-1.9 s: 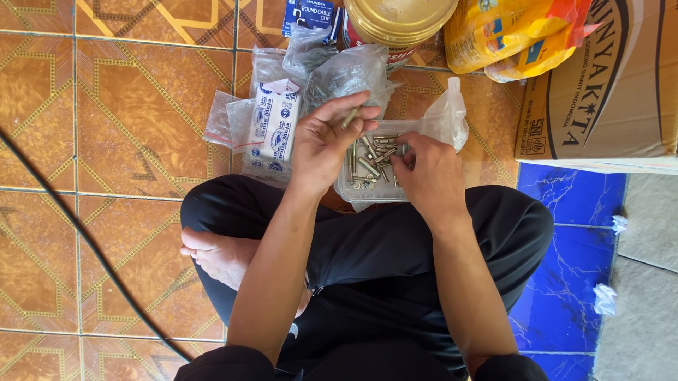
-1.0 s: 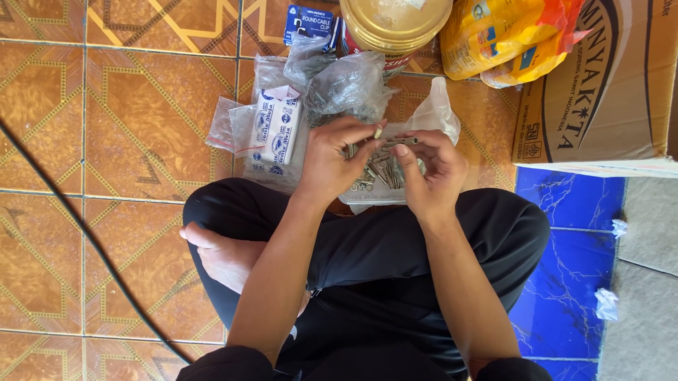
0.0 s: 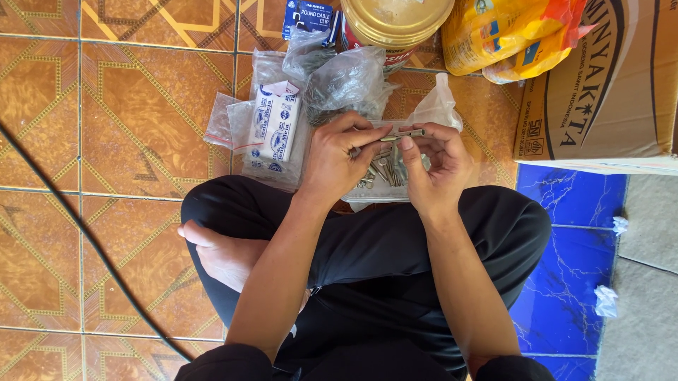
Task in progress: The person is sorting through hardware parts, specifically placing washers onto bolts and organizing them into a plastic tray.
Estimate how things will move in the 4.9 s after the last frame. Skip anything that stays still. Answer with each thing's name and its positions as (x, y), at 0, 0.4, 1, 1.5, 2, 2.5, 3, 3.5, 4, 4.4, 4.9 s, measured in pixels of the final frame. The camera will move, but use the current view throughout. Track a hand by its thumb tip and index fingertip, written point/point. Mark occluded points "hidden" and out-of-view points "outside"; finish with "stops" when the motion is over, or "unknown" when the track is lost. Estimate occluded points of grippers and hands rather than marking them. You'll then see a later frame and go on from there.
metal anchor bolt: (398, 135) (394, 132) (367, 120) (364, 118) (366, 118) (367, 120) (387, 135) (379, 127) (369, 118) stops
small metal washer: hidden hidden hidden hidden hidden hidden (391, 135) (379, 127) (368, 117) stops
left hand: (387, 144)/(390, 129) (381, 147)/(386, 117) (377, 129)/(369, 113) (374, 127)/(366, 114) (374, 128)/(367, 114) (373, 130)/(367, 116) (381, 141)/(384, 125) (378, 136)/(375, 118) (372, 128)/(365, 116) stops
right hand: (406, 135)/(417, 126) (387, 135)/(395, 129) (375, 143)/(376, 135) (378, 178)/(371, 174) (378, 181)/(375, 176) (373, 160)/(372, 156) (398, 133)/(398, 133) (391, 131)/(387, 135) (362, 186)/(360, 174) (369, 185)/(362, 178) (364, 186)/(360, 186)

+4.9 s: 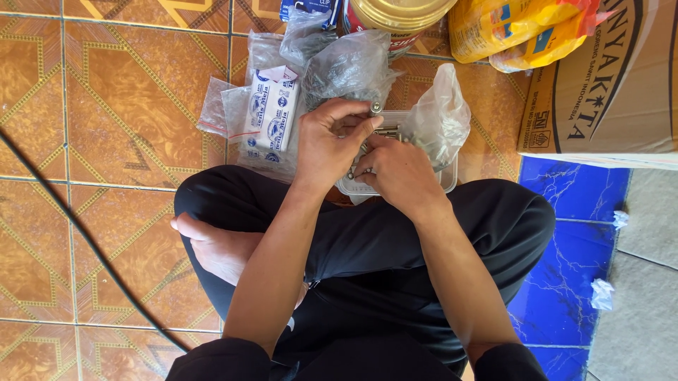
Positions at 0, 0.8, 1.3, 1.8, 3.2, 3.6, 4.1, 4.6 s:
small clear plastic bag: (441, 114) (441, 114) (441, 114) (441, 114) (441, 114) (441, 114) (441, 114) (452, 130)
metal anchor bolt: (375, 109) (391, 123) (392, 128) (395, 125) (394, 124) (401, 125) (418, 145) hidden
small metal washer: (375, 108) (391, 123) hidden hidden hidden hidden hidden hidden
left hand: (379, 121)/(371, 107) (382, 130)/(386, 112) (383, 131)/(390, 115) (385, 131)/(388, 115) (388, 131)/(392, 114) (391, 135)/(397, 120) (406, 145)/(403, 110) (416, 129)/(401, 97)
right hand: (365, 177)/(361, 178) (395, 127)/(410, 117) (388, 128)/(402, 120) (387, 127)/(399, 112) (393, 127)/(403, 119) (398, 125)/(408, 118) (405, 144)/(425, 135) (431, 133)/(432, 136)

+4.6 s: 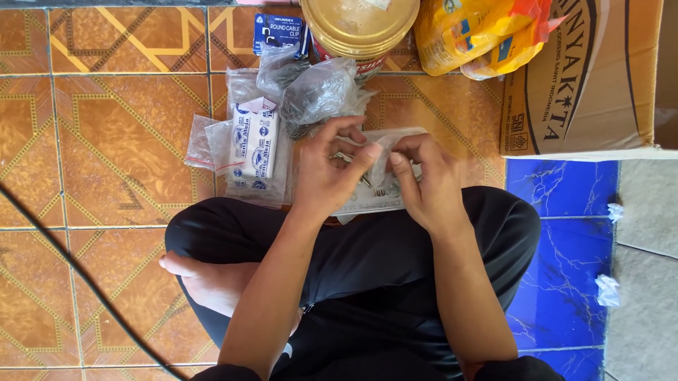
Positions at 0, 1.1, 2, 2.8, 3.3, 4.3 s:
metal anchor bolt: hidden hidden hidden hidden (355, 154) (337, 140)
left hand: (380, 149)/(364, 120) (388, 152)/(387, 133) (342, 132)/(341, 119) (342, 131)/(340, 120) (353, 156)/(349, 141) (342, 144)/(334, 118)
right hand: (394, 151)/(396, 154) (410, 182)/(407, 155) (368, 191)/(370, 184) (353, 174)/(349, 171) (352, 161)/(366, 152) (354, 170)/(368, 162)

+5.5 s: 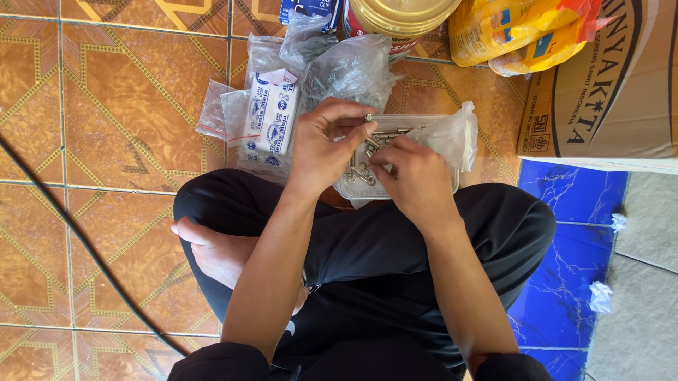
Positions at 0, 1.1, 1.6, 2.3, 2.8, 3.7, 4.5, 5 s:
metal anchor bolt: (369, 120) (381, 130) (380, 124) (381, 121) (392, 131) (396, 135) (393, 128) (395, 127)
small metal washer: hidden (388, 138) (380, 124) (381, 121) (392, 131) hidden hidden hidden
left hand: (376, 127)/(371, 111) (379, 136)/(385, 122) (377, 130)/(381, 115) (380, 127)/(382, 111) (385, 136)/(391, 124) (387, 137)/(397, 129) (388, 134)/(392, 123) (389, 134)/(393, 125)
right hand: (376, 164)/(374, 163) (391, 138)/(395, 143) (383, 145)/(389, 143) (378, 156)/(379, 141) (399, 136)/(420, 118) (389, 132)/(405, 132) (388, 131)/(398, 118) (389, 130)/(400, 129)

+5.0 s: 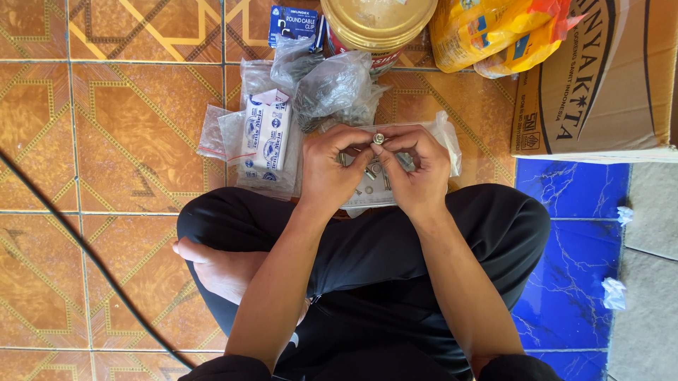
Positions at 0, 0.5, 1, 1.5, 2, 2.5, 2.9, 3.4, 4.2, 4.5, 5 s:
small clear plastic bag: (445, 140) (445, 140) (445, 140) (445, 140) (445, 140) (407, 148) (407, 162) (414, 161) (413, 160) (409, 161) (427, 157)
metal anchor bolt: (378, 139) (383, 140) (380, 145) (385, 147) (402, 178) (410, 159) (432, 154) (448, 147) hidden hidden hidden
left hand: (374, 146)/(375, 137) (379, 146)/(381, 137) (378, 148)/(380, 138) (379, 146)/(385, 139) (391, 157)/(381, 126) (380, 140)/(391, 128) (391, 148)/(389, 140) (394, 151)/(393, 136) (395, 152)/(391, 141) (389, 154)/(384, 141) (395, 159)/(393, 139)
right hand: (372, 142)/(383, 140) (375, 149)/(395, 120) (385, 144)/(381, 136) (373, 148)/(386, 140) (400, 177)/(408, 170) (423, 150)/(420, 144) (437, 147)/(443, 138) (444, 136)/(458, 145) (406, 183)/(431, 119) (413, 151)/(418, 135) (475, 131)/(484, 137)

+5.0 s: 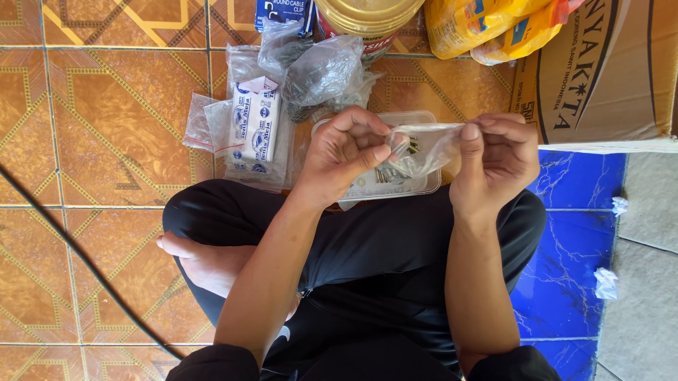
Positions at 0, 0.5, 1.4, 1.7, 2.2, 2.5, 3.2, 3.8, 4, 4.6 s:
small clear plastic bag: (424, 149) (430, 132) (425, 153) stops
metal anchor bolt: hidden hidden (363, 132) (358, 129) (346, 129) (343, 130) (361, 139) (337, 118) (337, 115) (328, 105)
left hand: (390, 151)/(387, 130) (375, 141)/(400, 115) (360, 123)/(351, 106) (360, 133)/(355, 121) (344, 123)/(347, 106) (344, 123)/(349, 108) (356, 152)/(364, 132) (348, 130)/(343, 107) (348, 128)/(344, 106) (345, 118)/(337, 94)
right hand: (473, 121)/(483, 128) (361, 218)/(377, 213) (365, 149)/(376, 136) (356, 154)/(370, 138) (362, 167)/(359, 155) (355, 156)/(350, 143) (357, 143)/(368, 135) (360, 152)/(360, 144) (360, 150)/(360, 139) (348, 156)/(352, 151)

